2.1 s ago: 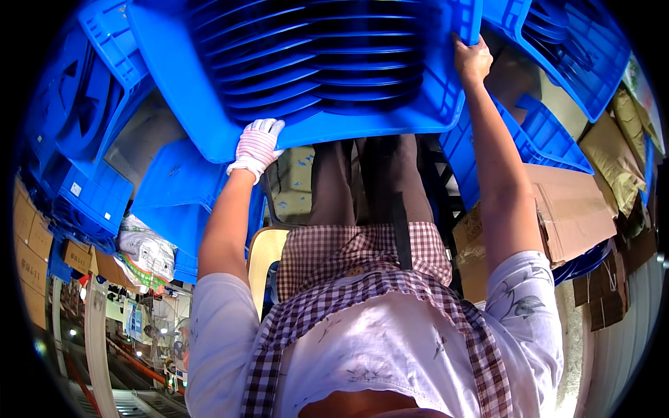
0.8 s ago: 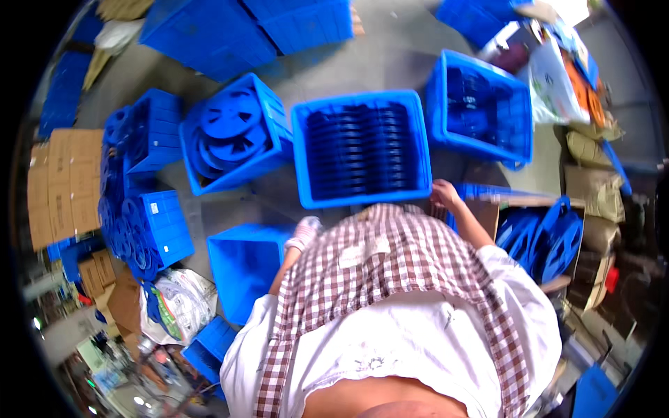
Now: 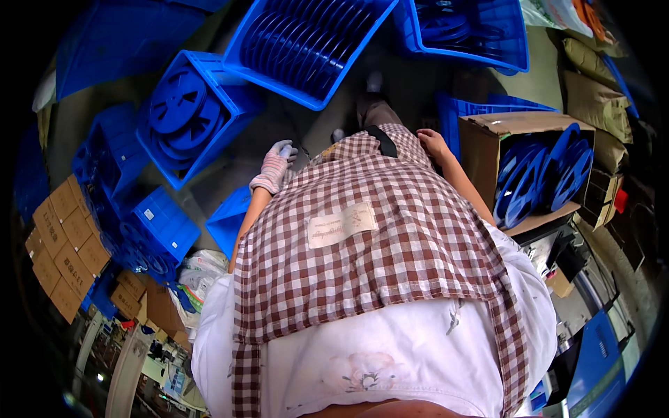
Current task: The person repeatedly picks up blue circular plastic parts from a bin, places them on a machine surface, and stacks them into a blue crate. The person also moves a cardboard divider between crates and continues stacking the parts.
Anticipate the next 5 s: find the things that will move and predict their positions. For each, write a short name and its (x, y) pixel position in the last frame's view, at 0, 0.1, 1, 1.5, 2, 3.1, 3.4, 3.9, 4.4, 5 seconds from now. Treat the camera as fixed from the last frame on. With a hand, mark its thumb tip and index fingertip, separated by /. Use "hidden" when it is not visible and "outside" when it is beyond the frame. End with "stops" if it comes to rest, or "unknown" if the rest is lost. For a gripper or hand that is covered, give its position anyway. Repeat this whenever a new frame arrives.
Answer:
brown cardboard sheet: hidden hidden hidden hidden hidden (546, 117) (516, 121) (496, 146) (476, 120) (492, 113)
left hand: (288, 146)/(290, 142) (290, 147)/(292, 144) (289, 108)/(290, 107) (358, 119)/(355, 114) (343, 120)/(341, 116) (469, 93)/(508, 61) (451, 79)/(489, 40) (450, 101)/(492, 55) (451, 102)/(485, 60) (456, 103)/(486, 66)
right hand: (418, 133)/(415, 131) (417, 122)/(414, 121) (434, 104)/(431, 103) (489, 114)/(484, 111) (457, 99)/(453, 96) (545, 73)/(566, 77) (520, 79)/(533, 78) (553, 136)/(543, 149) (530, 104)/(523, 116) (516, 96)/(526, 115)

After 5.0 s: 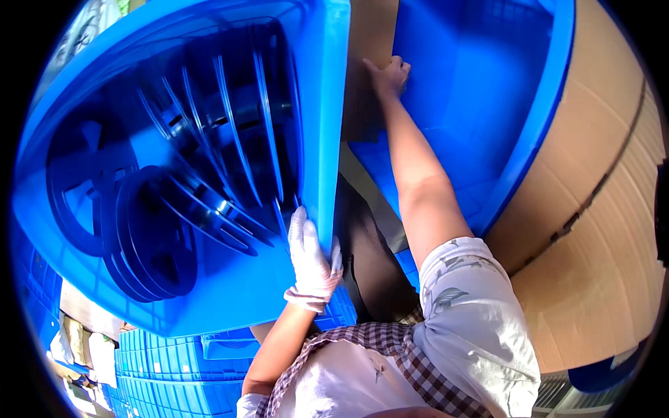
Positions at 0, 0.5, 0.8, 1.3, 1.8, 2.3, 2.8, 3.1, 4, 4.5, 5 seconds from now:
brown cardboard sheet: (368, 65) (343, 69) (309, 100) (223, 306) (292, 326) (303, 321) (310, 311) (306, 304) (312, 285) (307, 290) (296, 300)
brown cardboard sheet: hidden hidden hidden (181, 304) (225, 314) (219, 297) (216, 280) (217, 271) (215, 224) (221, 242) (222, 247)
left hand: (328, 237)/(308, 217) (310, 202)/(289, 178) (255, 205)/(232, 192) (217, 322)/(214, 299) (301, 332)/(301, 329) (311, 319)/(316, 319) (313, 311)/(318, 311) (309, 306)/(315, 305) (318, 281)/(320, 278) (313, 282)/(317, 286) (300, 287)/(300, 285)
right hand: (365, 60)/(391, 59) (371, 48)/(398, 39) (396, 63)/(428, 51) (221, 238)/(219, 233) (208, 319)/(202, 321) (211, 312)/(206, 310) (210, 289)/(207, 288) (211, 281)/(207, 278) (214, 242)/(211, 241) (222, 270)/(213, 263) (231, 270)/(227, 269)

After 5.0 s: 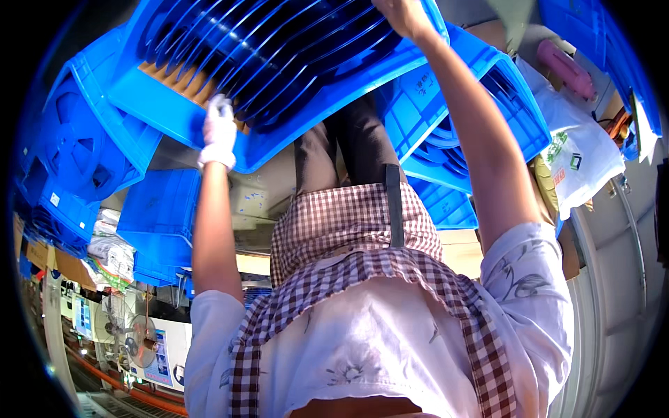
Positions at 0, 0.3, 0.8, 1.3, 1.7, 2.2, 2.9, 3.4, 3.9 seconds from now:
blue reel disc with hub: hidden hidden hidden (321, 44) (356, 40) (508, 135) (443, 188) (475, 239) (478, 252)
left hand: (228, 103)/(224, 96) (322, 162)/(318, 143) (331, 179)/(324, 164) (330, 178)/(325, 165) (327, 174)/(322, 162) (295, 176)/(292, 167) (365, 139)/(373, 129) (453, 190)/(467, 182) (487, 234)/(486, 229)
right hand: (376, 3)/outside (371, 72)/(366, 63) (348, 5)/(342, 1) (335, 9)/(331, 7) (429, 60)/(408, 43) (516, 190)/(507, 176) (436, 228)/(428, 221) (438, 275)/(439, 269) (428, 272)/(432, 266)

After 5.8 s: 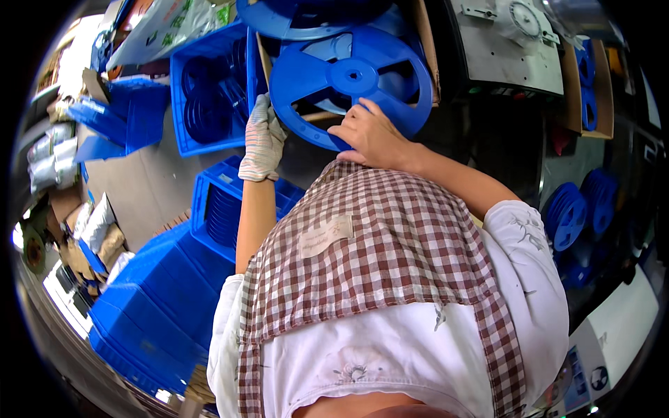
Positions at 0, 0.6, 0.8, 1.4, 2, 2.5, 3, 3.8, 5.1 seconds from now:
blue reel disc with hub: (351, 82) (342, 141) (392, 165) (193, 202) (182, 215) (152, 221) (376, 108) (384, 130) (366, 128)
flat blue reel disc: (589, 109) (589, 109) (589, 109) (589, 109) (556, 167) (564, 176) (561, 187) (480, 173) (443, 144)
left hand: (264, 97)/(277, 93) (278, 216)/(280, 192) (344, 214)/(299, 196) (265, 221)/(251, 195) (214, 183)/(197, 157) (209, 198)/(198, 161) (450, 163)/(436, 105) (444, 178)/(418, 106) (441, 171)/(440, 130)
right hand: (343, 159)/(332, 132) (445, 168)/(426, 152) (487, 169)/(466, 159) (565, 124)/(566, 119) (562, 180)/(568, 162) (587, 196)/(583, 173) (538, 188)/(544, 135) (467, 186)/(477, 113) (460, 178)/(478, 103)

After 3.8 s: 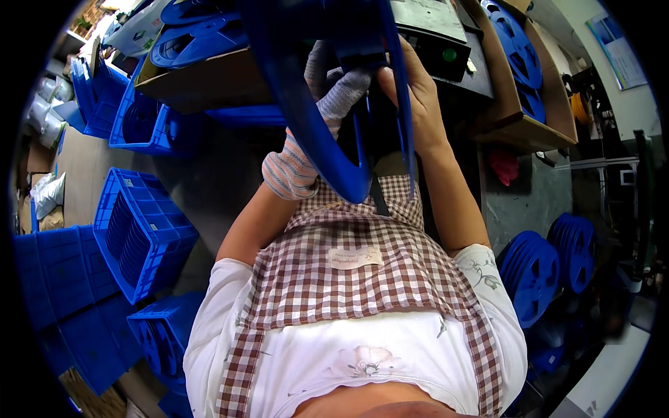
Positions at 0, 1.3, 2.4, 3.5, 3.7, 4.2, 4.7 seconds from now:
blue reel disc with hub: (308, 68) (294, 68) outside outside outside outside outside
flat blue reel disc: (395, 73) (352, 52) outside outside outside outside outside
left hand: (361, 87)/(333, 39) (357, 82)/(354, 56) outside (294, 165)/(286, 148) (294, 180)/(284, 161) stops
right hand: (379, 73)/(380, 32) (374, 75)/(381, 29) outside (472, 61)/(478, 55) (474, 45)/(480, 36) outside outside

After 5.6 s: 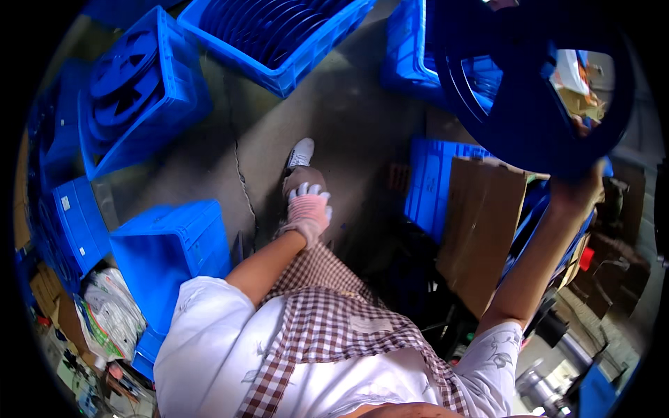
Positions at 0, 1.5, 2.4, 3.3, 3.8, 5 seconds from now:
blue reel disc with hub: (528, 68) outside outside outside (337, 15) (335, 23)
flat blue reel disc: (535, 61) outside outside outside (329, 9) (328, 15)
left hand: (328, 209)/(325, 197) (323, 11)/(306, 2) (307, 15)/(304, 7) (300, 35)/(296, 30) (350, 76)/(345, 73) (348, 88)/(344, 87)
right hand: (593, 148)/(584, 121) outside outside outside (328, 2)/outside (337, 9)/(334, 10)

